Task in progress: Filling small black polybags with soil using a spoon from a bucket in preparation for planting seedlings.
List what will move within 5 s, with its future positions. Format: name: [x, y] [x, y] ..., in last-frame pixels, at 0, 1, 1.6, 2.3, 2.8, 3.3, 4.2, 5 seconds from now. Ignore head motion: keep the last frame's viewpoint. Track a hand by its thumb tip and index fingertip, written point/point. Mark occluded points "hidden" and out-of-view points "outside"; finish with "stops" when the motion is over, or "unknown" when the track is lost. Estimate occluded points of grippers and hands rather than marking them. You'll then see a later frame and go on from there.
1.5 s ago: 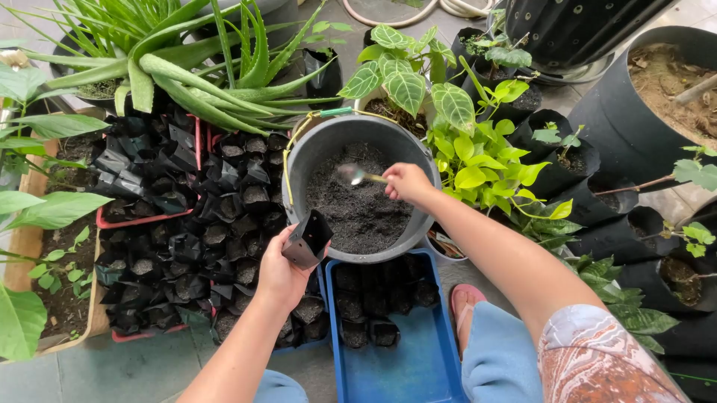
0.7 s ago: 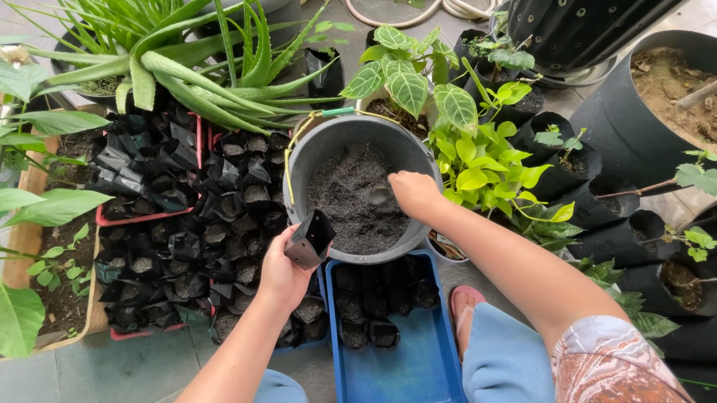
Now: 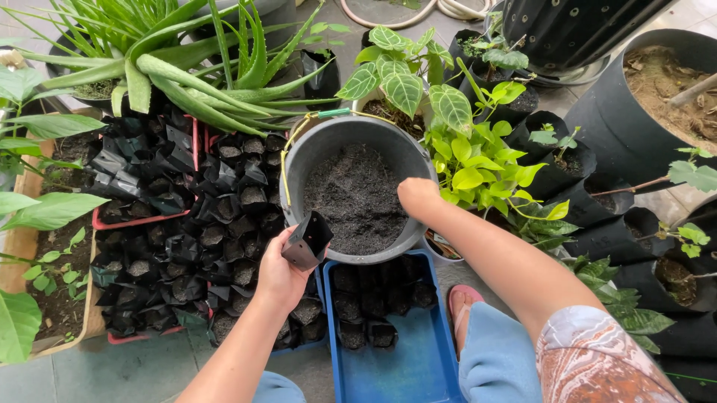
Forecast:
small black polybag: [307, 241] [309, 240] [316, 240] [325, 237] [327, 239] [319, 238] [317, 234] [339, 227]
metal spoon: hidden [377, 202] [387, 219] [359, 234] [373, 219] [387, 222] [403, 216] [370, 210]
left hand: [287, 232]/[305, 227] [288, 231]/[307, 225] [294, 231]/[307, 228] [299, 222]/[318, 222] [299, 219]/[324, 227] [297, 225]/[315, 223] [289, 231]/[305, 225] [319, 226]/[325, 217]
right hand: [410, 194]/[411, 200] [391, 206]/[385, 205] [396, 222]/[389, 222] [365, 238]/[369, 235] [372, 214]/[376, 217] [401, 204]/[393, 216] [438, 196]/[424, 202] [387, 191]/[380, 202]

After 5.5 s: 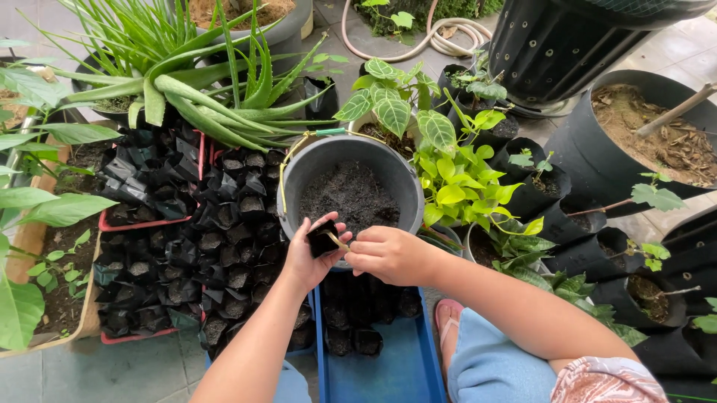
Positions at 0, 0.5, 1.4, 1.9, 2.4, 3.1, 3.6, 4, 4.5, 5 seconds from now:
small black polybag: [323, 238] [323, 241] [314, 234] [317, 231] [317, 229] [317, 230] [328, 234] [347, 230] [330, 235] [341, 245]
metal spoon: [338, 242] [338, 236] [347, 247] [385, 234] [401, 223] [403, 225] [395, 202] [367, 214] [345, 236] [351, 248]
left hand: [306, 217]/[334, 215] [304, 221]/[329, 222] [296, 220]/[317, 217] [300, 225]/[318, 216] [296, 221]/[316, 210] [295, 223]/[312, 212] [303, 230]/[318, 220] [317, 221]/[339, 215] [315, 220]/[337, 217] [319, 219]/[344, 222]
right hand: [347, 271]/[343, 260] [349, 244]/[347, 244] [356, 254]/[356, 253] [384, 221]/[385, 231] [417, 208]/[407, 216] [422, 205]/[412, 215] [419, 172]/[406, 189] [376, 199]/[371, 213] [360, 269]/[356, 256] [352, 267]/[359, 263]

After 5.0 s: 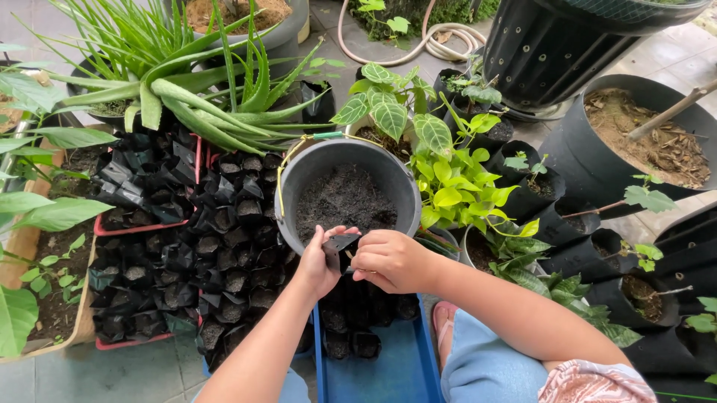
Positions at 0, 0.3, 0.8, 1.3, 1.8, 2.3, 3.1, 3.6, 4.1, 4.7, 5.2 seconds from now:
small black polybag: [339, 252] [340, 256] [334, 248] [302, 237] [299, 241] [301, 241] [297, 241] [297, 240] [296, 241] [298, 240] [302, 244]
metal spoon: [351, 256] [352, 250] [348, 247] [374, 222] [359, 230] [357, 233] [368, 241] [370, 236] [367, 241] [372, 223] [365, 239]
left hand: [317, 225]/[342, 228] [315, 227]/[352, 227] [316, 230]/[343, 227] [276, 229]/[303, 217] [275, 231]/[303, 220] [278, 228]/[306, 217] [273, 230]/[301, 220] [274, 229]/[301, 219] [274, 228]/[301, 218] [275, 229]/[302, 219] [280, 232]/[306, 223]
right hand: [352, 276]/[359, 271] [358, 265]/[363, 261] [357, 273]/[355, 264] [379, 213]/[380, 216] [361, 225]/[362, 228] [372, 209]/[368, 219] [382, 221]/[379, 231] [390, 211]/[383, 222] [379, 224]/[377, 233] [380, 220]/[379, 224] [362, 231]/[365, 239]

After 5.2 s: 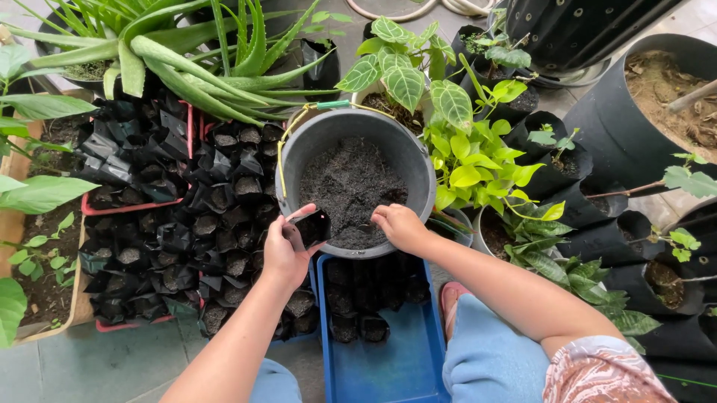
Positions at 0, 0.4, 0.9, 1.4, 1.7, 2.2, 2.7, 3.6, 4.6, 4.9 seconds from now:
small black polybag: [307, 231] [308, 228] [312, 225] [319, 223] [322, 222] [344, 223] [336, 225] [309, 214] [318, 215] [321, 217]
metal spoon: [374, 222] [380, 215] [412, 213] [413, 210] [406, 195] [383, 202] [365, 238] [385, 205] [404, 201] [399, 205]
left hand: [282, 218]/[311, 208] [284, 216]/[311, 205] [285, 217]/[311, 206] [289, 215]/[314, 204] [292, 216]/[316, 205] [320, 213]/[347, 203] [319, 206]/[348, 201] [279, 207]/[302, 196] [286, 203]/[312, 193] [291, 206]/[312, 197]
right hand: [372, 214]/[375, 221] [393, 198]/[385, 207] [434, 199]/[423, 205] [438, 193]/[425, 200] [444, 167]/[431, 179] [401, 181]/[389, 194] [371, 258]/[370, 252] [384, 202]/[386, 204] [433, 185]/[419, 190] [428, 188]/[415, 194]

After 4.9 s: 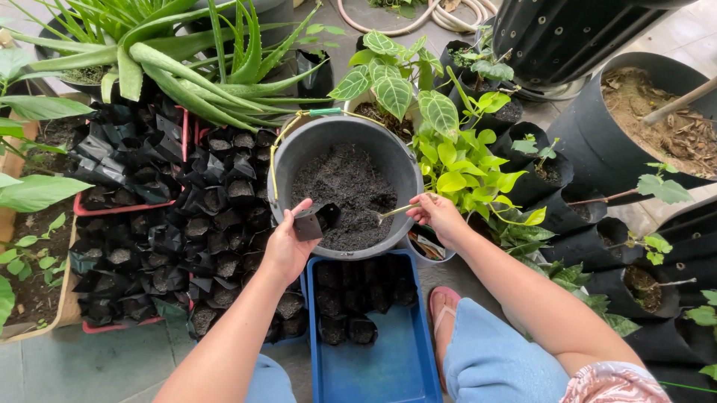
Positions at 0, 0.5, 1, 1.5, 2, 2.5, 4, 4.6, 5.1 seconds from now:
small black polybag: [316, 222] [314, 220] [328, 221] [333, 216] [329, 215] [294, 207] [311, 217] [317, 220] [330, 223]
metal spoon: [393, 212] [401, 214] [386, 198] [354, 211] [356, 215] [364, 186] [397, 215] [384, 198] [348, 217]
left hand: [286, 210]/[307, 202] [282, 209]/[304, 199] [300, 211]/[317, 204] [307, 209]/[331, 203] [300, 206]/[326, 198] [263, 207]/[282, 211] [283, 208]/[308, 199] [288, 212]/[310, 203] [309, 210]/[335, 209]
right hand: [422, 194]/[409, 201] [432, 194]/[420, 201] [424, 165]/[412, 176] [368, 227]/[363, 226] [373, 229]/[371, 227] [390, 180]/[380, 184] [427, 200]/[413, 205] [420, 171]/[406, 182] [368, 237]/[357, 231]

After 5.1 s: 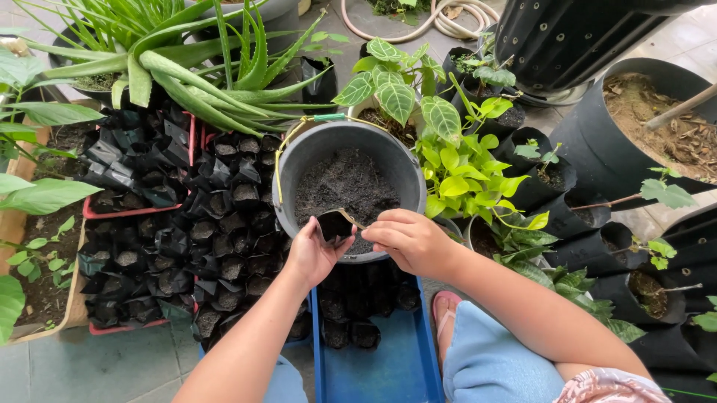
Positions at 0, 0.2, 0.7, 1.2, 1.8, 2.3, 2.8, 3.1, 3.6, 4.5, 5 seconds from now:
small black polybag: [334, 227] [334, 228] [301, 218] [307, 215] [310, 215] [320, 220] [336, 231] [333, 246] [348, 283] [355, 281] [359, 276]
metal spoon: [353, 222] [351, 226] [369, 203] [365, 230] [399, 219] [395, 201] [352, 227] [348, 263] [383, 355] [383, 321] [375, 301]
left hand: [314, 214]/[340, 214] [312, 212]/[343, 212] [274, 213]/[286, 221] [281, 216]/[299, 213] [283, 212]/[299, 219] [292, 216]/[312, 208] [316, 222]/[338, 220] [312, 234]/[333, 235] [317, 275]/[343, 255] [331, 265]/[359, 252] [341, 260]/[367, 248]
right hand: [372, 241]/[362, 236] [372, 251]/[365, 244] [388, 197]/[381, 199] [382, 215]/[373, 222] [429, 200]/[416, 206] [433, 177]/[417, 185] [362, 234]/[357, 235] [358, 285]/[361, 285] [404, 397]/[393, 377] [403, 370]/[385, 347] [389, 348]/[367, 332]

